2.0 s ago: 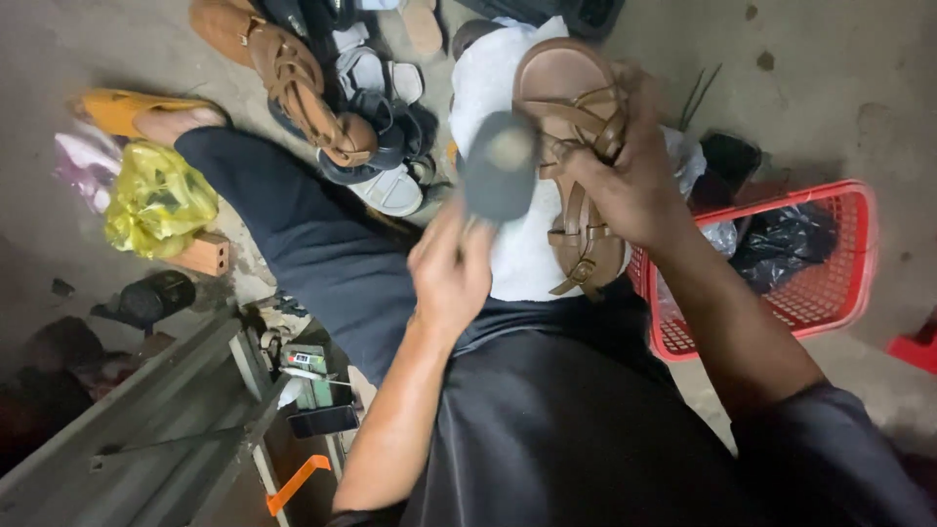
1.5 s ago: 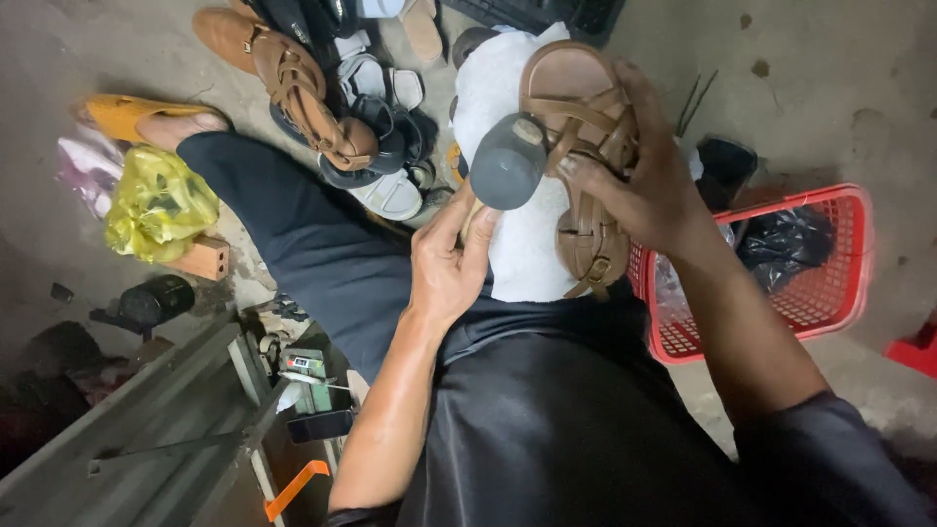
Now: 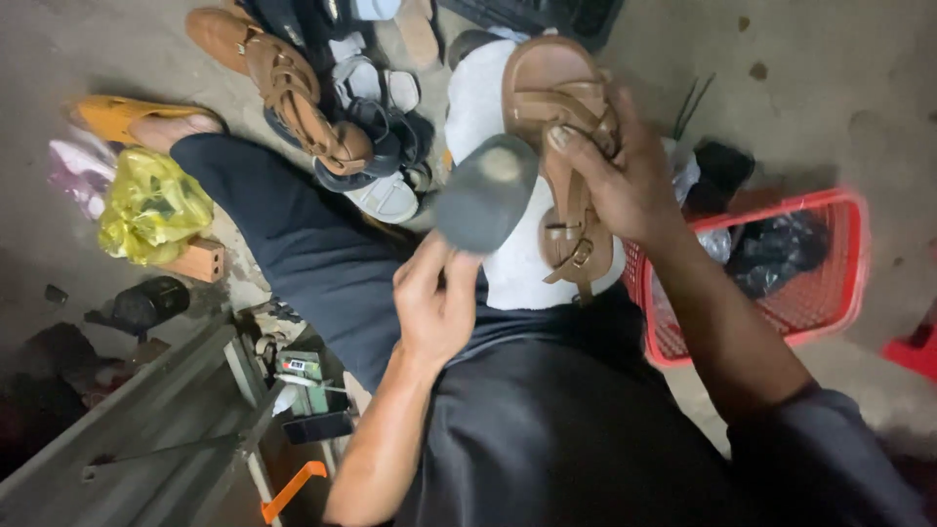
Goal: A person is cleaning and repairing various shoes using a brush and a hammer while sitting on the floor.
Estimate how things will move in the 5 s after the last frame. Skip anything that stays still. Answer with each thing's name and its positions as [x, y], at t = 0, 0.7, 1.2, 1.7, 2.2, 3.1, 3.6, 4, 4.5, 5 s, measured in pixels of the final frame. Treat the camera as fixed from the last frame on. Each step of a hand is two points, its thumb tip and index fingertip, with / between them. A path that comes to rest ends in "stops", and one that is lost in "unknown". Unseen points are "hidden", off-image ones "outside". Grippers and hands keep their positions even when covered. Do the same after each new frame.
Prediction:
brown strappy heeled sandal: [565, 164] [536, 140] [527, 142] [535, 140] [525, 149] [536, 134] [536, 141] [541, 141] [531, 143] [547, 119]
rubber mallet with wooden handle: [485, 196] [462, 205] [494, 191] [491, 189] [486, 191] [481, 188] [483, 186] [437, 217] [472, 215] [464, 205]
left hand: [464, 244]/[458, 277] [444, 258]/[421, 298] [477, 242]/[474, 203] [481, 241]/[480, 201] [475, 245]/[465, 198] [474, 240]/[482, 244] [476, 237]/[480, 254] [440, 269]/[459, 279] [462, 262]/[462, 291] [453, 254]/[458, 261]
right hand: [560, 132]/[570, 86] [520, 110]/[539, 54] [545, 142]/[565, 43] [528, 236]/[566, 184] [563, 242]/[574, 179] [530, 235]/[567, 208] [567, 206]/[579, 146] [587, 200]/[592, 149] [582, 197]/[588, 145] [560, 155]/[587, 72]

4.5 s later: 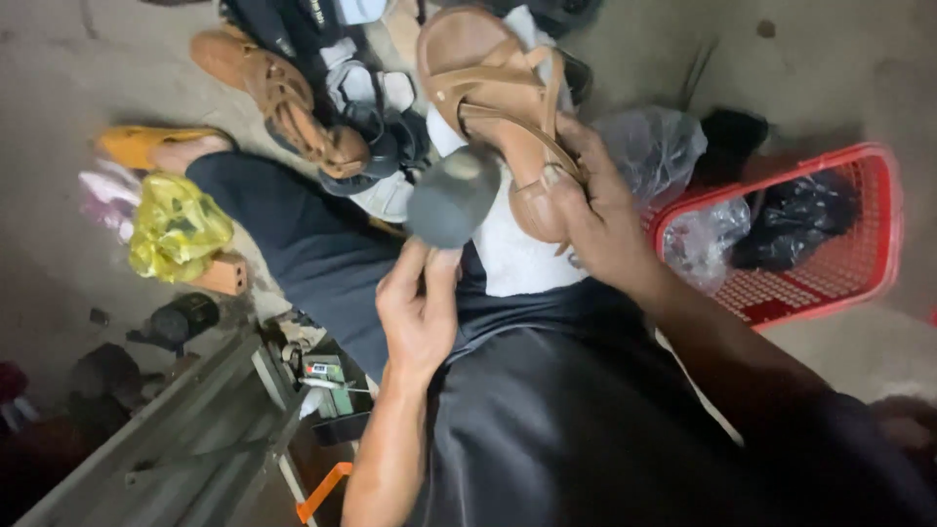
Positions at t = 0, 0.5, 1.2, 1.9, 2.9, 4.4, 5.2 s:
brown strappy heeled sandal: [505, 120] [516, 93] [495, 81] [489, 77] [503, 94] [517, 85] [496, 125]
rubber mallet with wooden handle: [452, 199] [440, 189] [389, 154] [440, 241] [467, 253] [465, 232] [399, 235]
left hand: [446, 247]/[450, 276] [432, 238]/[441, 246] [407, 213]/[386, 263] [429, 292]/[428, 268] [443, 295]/[444, 307] [442, 286]/[448, 308] [394, 283]/[419, 300]
right hand: [562, 170]/[564, 116] [533, 129]/[552, 40] [515, 113]/[542, 35] [506, 111]/[516, 50] [516, 150]/[502, 108] [543, 164]/[518, 102] [514, 225]/[515, 127]

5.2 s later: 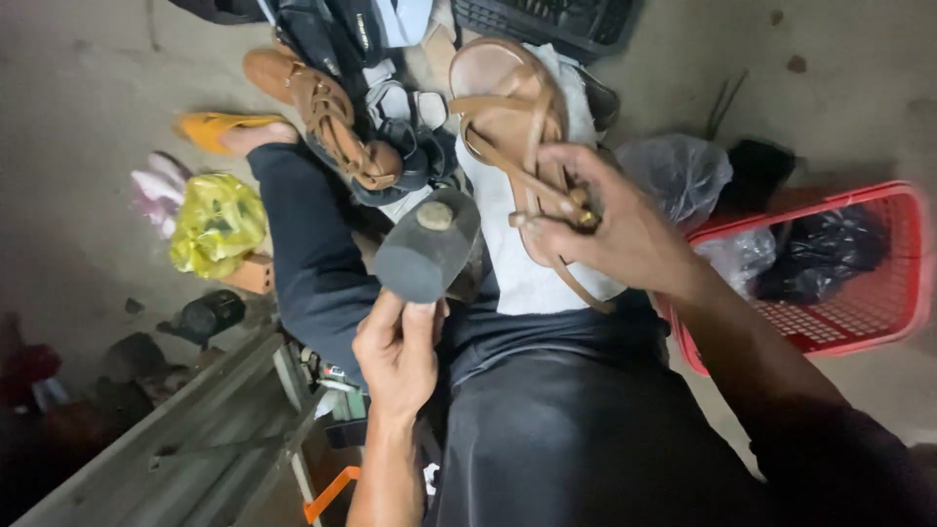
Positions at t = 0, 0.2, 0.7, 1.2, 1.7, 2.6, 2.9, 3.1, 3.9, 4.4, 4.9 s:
brown strappy heeled sandal: [524, 149] [517, 129] [516, 132] [530, 171] [531, 170] [552, 196] [546, 203] [536, 200] [526, 187] [493, 165] [495, 147]
rubber mallet with wooden handle: [427, 246] [452, 150] [396, 153] [403, 152] [440, 126] [336, 93] hidden [277, 176] [429, 141] [389, 118] [396, 92]
left hand: [420, 290]/[442, 308] [469, 242]/[474, 215] [416, 241]/[441, 275] [429, 229]/[445, 254] [455, 195]/[443, 151] [406, 202]/[431, 212] [419, 231]/[419, 270] [401, 228]/[405, 199] [445, 194]/[435, 157] [413, 203]/[434, 207] [433, 222]/[432, 259]
right hand: [536, 243]/[542, 151] [545, 238]/[560, 129] [529, 232]/[559, 117] [534, 251]/[550, 146] [537, 254]/[544, 148] [565, 279]/[565, 174] [559, 269]/[558, 160] [555, 268]/[549, 161] [553, 293]/[606, 199] [514, 230]/[530, 153] [514, 225]/[536, 141]

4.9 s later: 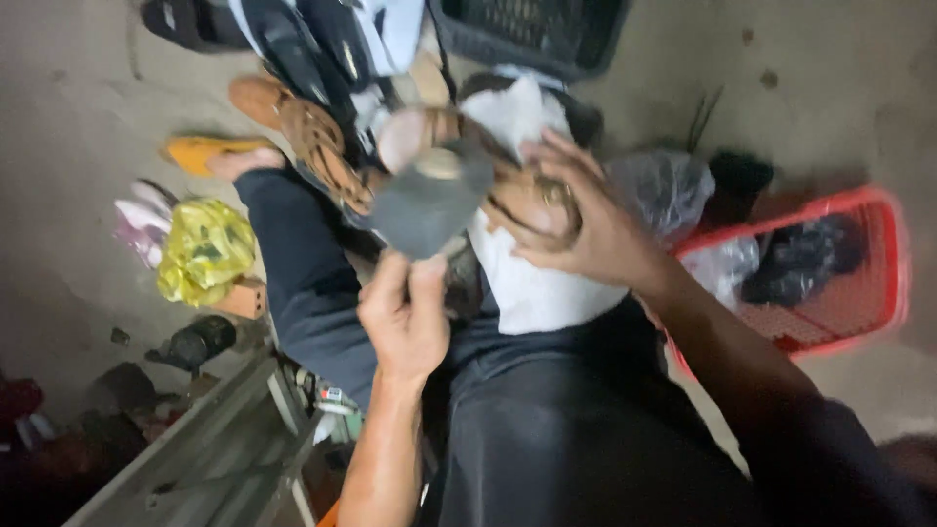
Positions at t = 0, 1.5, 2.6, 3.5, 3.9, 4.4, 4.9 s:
brown strappy heeled sandal: [490, 179] [606, 137] [556, 107] [542, 134] [541, 135] [566, 172] [570, 169]
rubber mallet with wooden handle: [432, 199] [451, 205] stops
yellow shoe brush: hidden [405, 265] [338, 239] [550, 188] [538, 152] stops
left hand: [432, 253]/[432, 290] [456, 255]/[466, 257] [368, 246]/[362, 255] [535, 233]/[542, 203] [531, 204]/[533, 176] [527, 197]/[524, 157] [524, 197]/[522, 159]
right hand: [511, 252]/[530, 173] [669, 173]/[652, 152] [554, 186]/[622, 123] [549, 206]/[592, 151] [554, 206]/[607, 139] [577, 235]/[618, 176] [578, 236]/[627, 177]

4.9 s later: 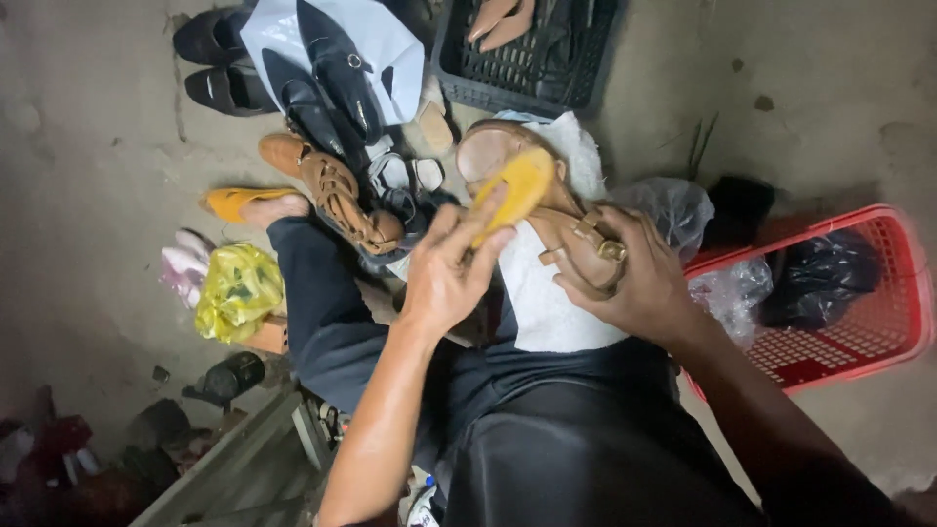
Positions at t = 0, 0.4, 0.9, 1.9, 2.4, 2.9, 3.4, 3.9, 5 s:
brown strappy heeled sandal: [548, 208] [542, 205] [553, 187] [567, 197] [565, 201] [552, 260] [540, 247] [537, 246] [563, 223]
yellow shoe brush: [511, 193] [441, 171] [459, 180] [473, 187] [472, 212] [509, 248] [541, 289] [529, 281] [453, 191]
left hand: [508, 236]/[502, 202] [449, 207]/[432, 174] [467, 224]/[439, 193] [478, 234]/[453, 195] [475, 253]/[454, 216] [502, 293]/[492, 252] [528, 334]/[521, 290] [528, 325]/[521, 289] [449, 229]/[439, 194]
right hand: [561, 269]/[599, 213] [559, 282]/[602, 209] [568, 260]/[600, 199] [582, 297]/[614, 214] [616, 255]/[618, 222] [568, 312]/[595, 234] [568, 298]/[605, 223] [565, 308]/[600, 228] [689, 300]/[617, 212]

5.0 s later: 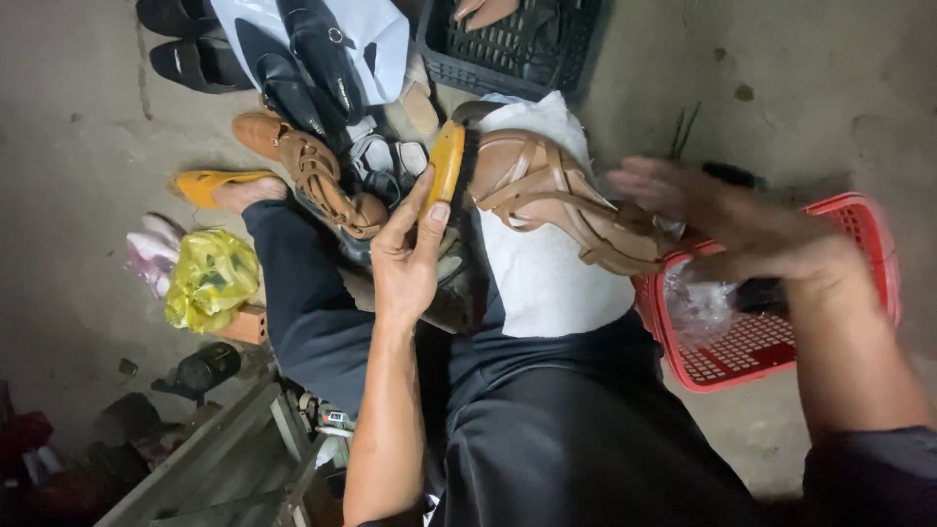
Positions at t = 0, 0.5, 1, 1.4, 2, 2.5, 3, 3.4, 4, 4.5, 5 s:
brown strappy heeled sandal: [559, 202] [548, 212] [549, 182] [552, 175] [550, 124] [571, 249] [569, 233] [571, 227] [593, 194] [566, 198] [553, 163]
yellow shoe brush: [447, 168] [443, 147] [480, 175] [518, 225] [424, 185] [495, 232] [450, 221] [477, 219] [469, 214] [446, 171] [525, 238]
left hand: [441, 209]/[429, 174] [434, 181]/[423, 152] [478, 217]/[460, 189] [507, 264]/[501, 229] [418, 228]/[406, 194] [500, 277]/[497, 257] [458, 257]/[438, 222] [475, 265]/[471, 248] [454, 243]/[456, 214] [439, 200]/[423, 173] [531, 273]/[502, 233]
right hand: [687, 279]/[614, 192] [494, 175]/[501, 137] [527, 94]/[530, 101] [556, 84]/[552, 93] [610, 73]/[630, 53] [588, 285]/[593, 234] [623, 273]/[619, 235] [635, 273]/[625, 250] [607, 231]/[598, 211] [615, 229]/[603, 220] [588, 206]/[572, 179]

